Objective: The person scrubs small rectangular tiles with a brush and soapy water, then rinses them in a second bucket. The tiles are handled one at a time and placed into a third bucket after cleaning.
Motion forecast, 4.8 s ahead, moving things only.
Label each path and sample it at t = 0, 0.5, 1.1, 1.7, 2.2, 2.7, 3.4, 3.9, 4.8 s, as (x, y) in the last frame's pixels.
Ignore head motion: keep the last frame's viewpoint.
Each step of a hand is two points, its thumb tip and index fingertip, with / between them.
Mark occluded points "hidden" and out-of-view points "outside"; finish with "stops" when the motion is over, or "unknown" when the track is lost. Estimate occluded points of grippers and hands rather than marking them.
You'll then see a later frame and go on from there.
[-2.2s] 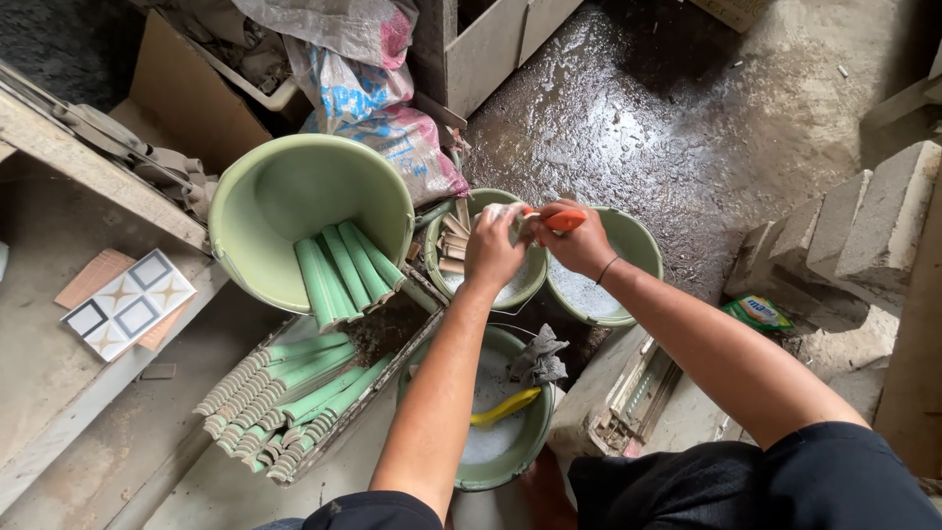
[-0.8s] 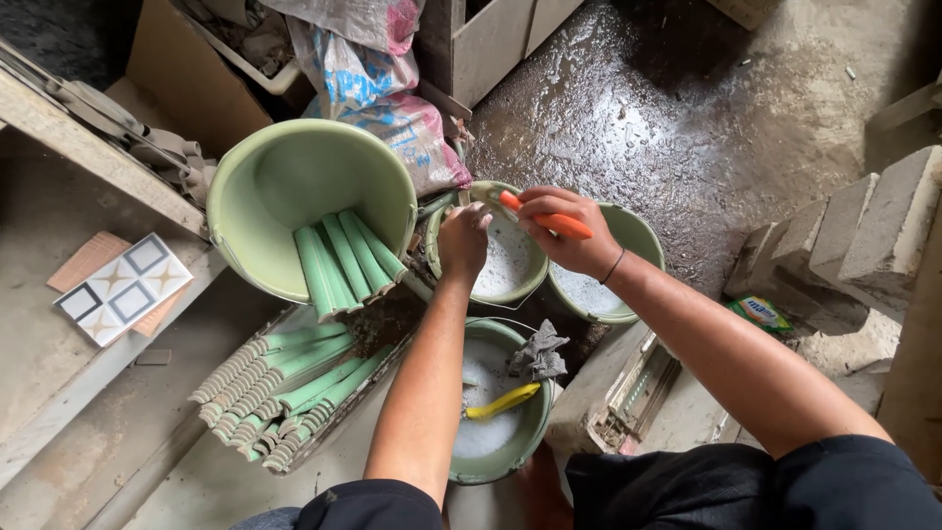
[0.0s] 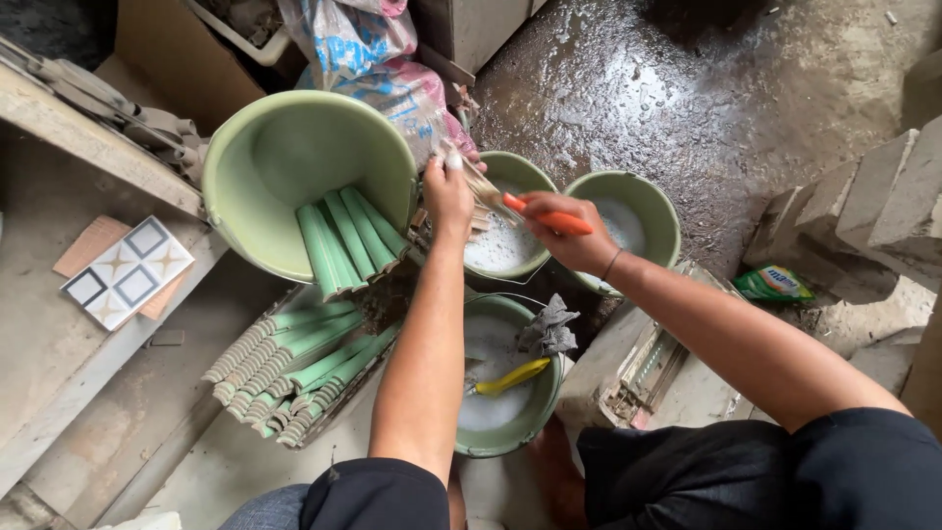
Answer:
orange-handled paintbrush: (530, 211) (543, 218) (558, 182) (572, 179) (560, 179) (557, 173) (514, 211) (548, 194) (544, 198)
narrow green trim tile: (474, 178) (472, 166) (475, 175) (496, 173) (472, 347) (452, 356) (466, 343) stops
narrow green trim tile: hidden hidden hidden hidden hidden hidden (464, 196) (475, 205) (492, 189)
left hand: (454, 154)/(466, 154) (449, 136)/(461, 127) (383, 127)/(434, 95) (444, 146)/(486, 142) (443, 347)/(441, 354) (487, 385)/(479, 371) (474, 215)/(468, 216) (482, 204)/(482, 197) (486, 184)/(482, 184)
right hand: (527, 218)/(525, 213) (544, 223)/(547, 225) (552, 184)/(547, 170) (558, 181)/(561, 182) (545, 177)/(539, 172) (541, 173)/(540, 169) (510, 219)/(507, 211) (538, 194)/(542, 186) (539, 204)/(539, 193)

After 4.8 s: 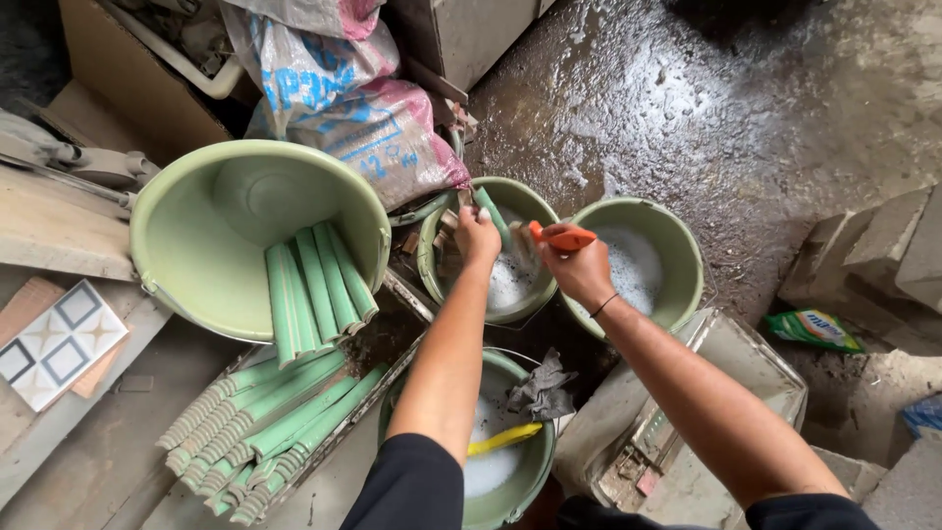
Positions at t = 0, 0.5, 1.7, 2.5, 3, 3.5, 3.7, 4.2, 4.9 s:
orange-handled paintbrush: (548, 237) (542, 215) (527, 258) (515, 268) (518, 289) (530, 279) (525, 290) (523, 296) (530, 253)
narrow green trim tile: (493, 218) (487, 250) (483, 253) (480, 254) (468, 242) (461, 225) (459, 212) (460, 218) (476, 232)
left hand: (486, 213)/(482, 211) (473, 201)/(496, 206) (477, 220)/(493, 205) (464, 212)/(485, 196) (436, 209)/(456, 189) (421, 195)/(441, 170) (421, 186)/(440, 159) (417, 186)/(437, 161) (462, 196)/(473, 176)
right hand: (541, 245)/(542, 231) (529, 220)/(533, 208) (516, 268)/(518, 265) (505, 279)/(506, 280) (513, 297)/(509, 295) (522, 288)/(521, 285) (520, 297)/(520, 294) (518, 301)/(517, 300) (519, 262)/(523, 260)

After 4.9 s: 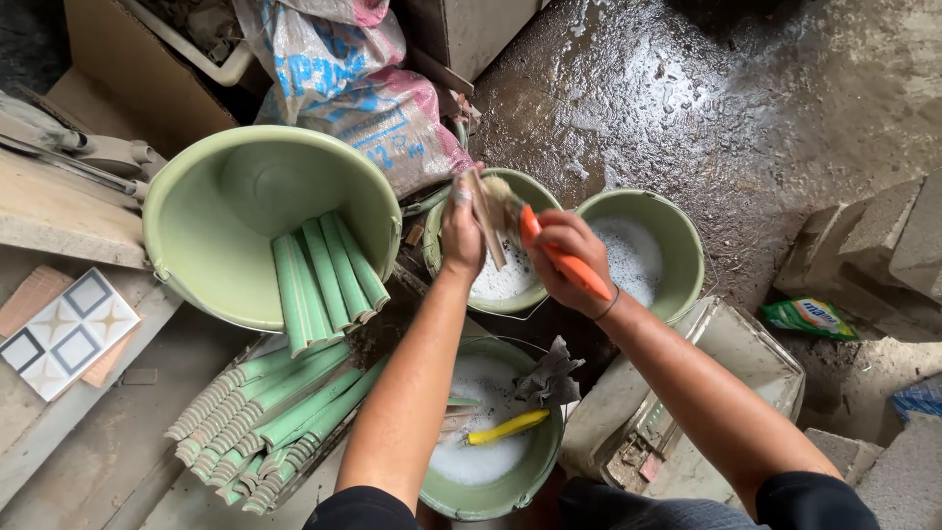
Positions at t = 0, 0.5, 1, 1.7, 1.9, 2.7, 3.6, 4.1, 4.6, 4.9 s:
orange-handled paintbrush: (542, 238) (545, 257) (541, 271) (531, 266) (541, 287) (569, 213) (576, 226) (592, 216) (644, 208) (613, 232)
narrow green trim tile: (486, 219) (488, 214) (488, 218) (484, 207) (474, 206) (492, 224) (498, 218) (499, 218) (488, 204) (476, 199)
left hand: (473, 182)/(482, 164) (459, 180)/(483, 157) (457, 185)/(480, 162) (449, 176)/(471, 152) (443, 177)/(460, 152) (514, 226)/(518, 223) (517, 222)/(519, 219) (508, 221)/(515, 214) (427, 191)/(425, 187) (420, 195)/(421, 190)
right hand: (530, 247)/(535, 245) (535, 262)/(539, 263) (532, 275)/(534, 276) (529, 276)/(527, 277) (537, 292)/(536, 293) (568, 216)/(572, 207) (569, 229)/(576, 226) (582, 221)/(589, 220) (644, 201)/(649, 201) (622, 225)/(626, 226)

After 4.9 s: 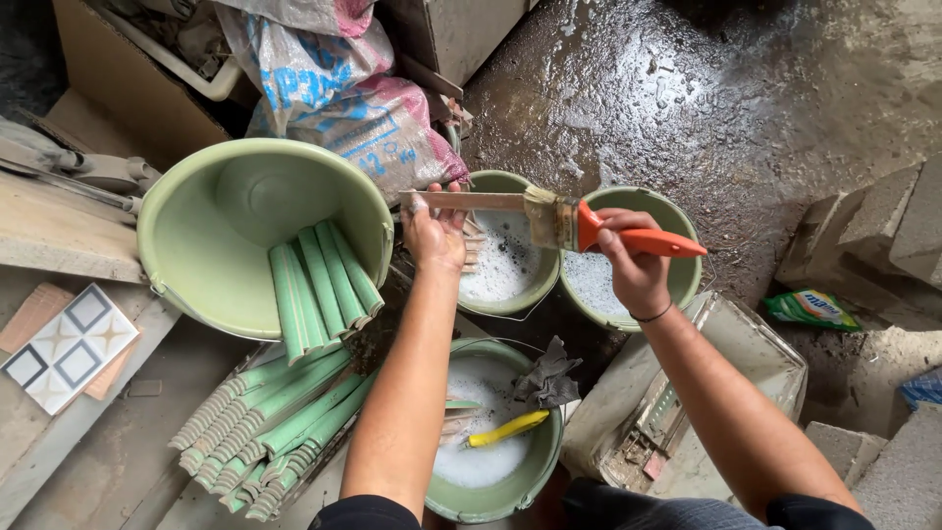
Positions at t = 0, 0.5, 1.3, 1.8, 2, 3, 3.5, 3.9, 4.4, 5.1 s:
orange-handled paintbrush: (603, 230) (622, 225) (606, 247) (571, 250) (577, 238) (560, 249) (538, 251) (513, 245) (514, 225) (516, 257)
narrow green trim tile: (468, 200) (469, 202) (473, 205) (491, 201) (497, 205) hidden hidden hidden hidden hidden
narrow trim tile with tan back: hidden hidden hidden hidden hidden (459, 222) (467, 219) (481, 222) (498, 260) (490, 264)
left hand: (413, 199)/(414, 194) (415, 202)/(417, 199) (420, 189)/(420, 180) (477, 182)/(477, 169) (489, 174)/(491, 150) (468, 364)/(470, 359) (470, 237)/(469, 243) (474, 221)/(469, 213) (486, 226)/(485, 213) (481, 254)/(485, 219)
right hand: (612, 222)/(616, 222) (628, 219)/(631, 216) (610, 237)/(610, 235) (561, 252)/(565, 247) (575, 244)/(577, 238) (558, 252)/(556, 244) (534, 262)/(532, 251) (513, 253)/(520, 253) (515, 238)/(517, 230) (517, 266)/(518, 264)

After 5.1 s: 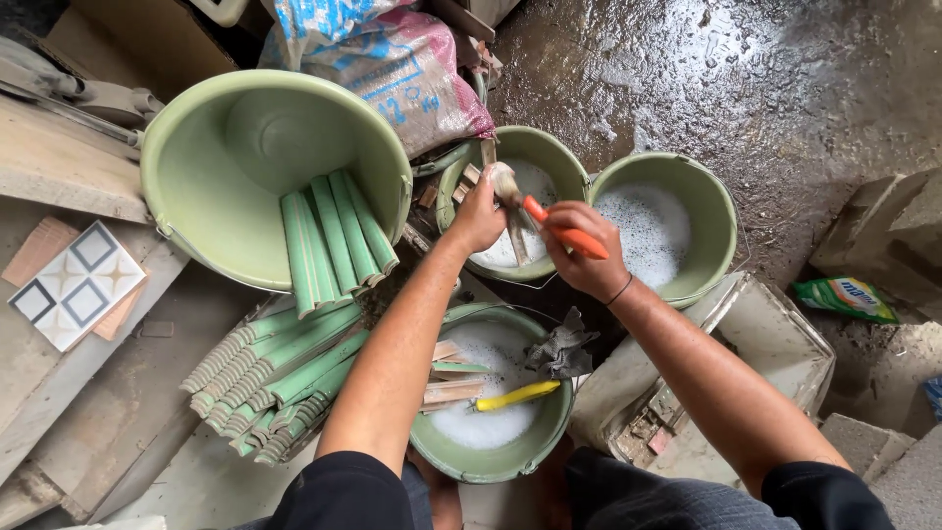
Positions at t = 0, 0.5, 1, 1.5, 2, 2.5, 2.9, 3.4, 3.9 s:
narrow trim tile with tan back: (512, 225) (511, 225) (510, 223) (509, 219) (510, 219) (511, 218) (501, 197) (494, 190) (473, 176)
left hand: (503, 214)/(509, 176) (499, 213)/(511, 175) (503, 210)/(513, 176) (500, 215)/(517, 179) (501, 210)/(515, 174) (501, 207)/(512, 170) (493, 199)/(499, 163) (481, 191)/(480, 153) (467, 172)/(440, 145)

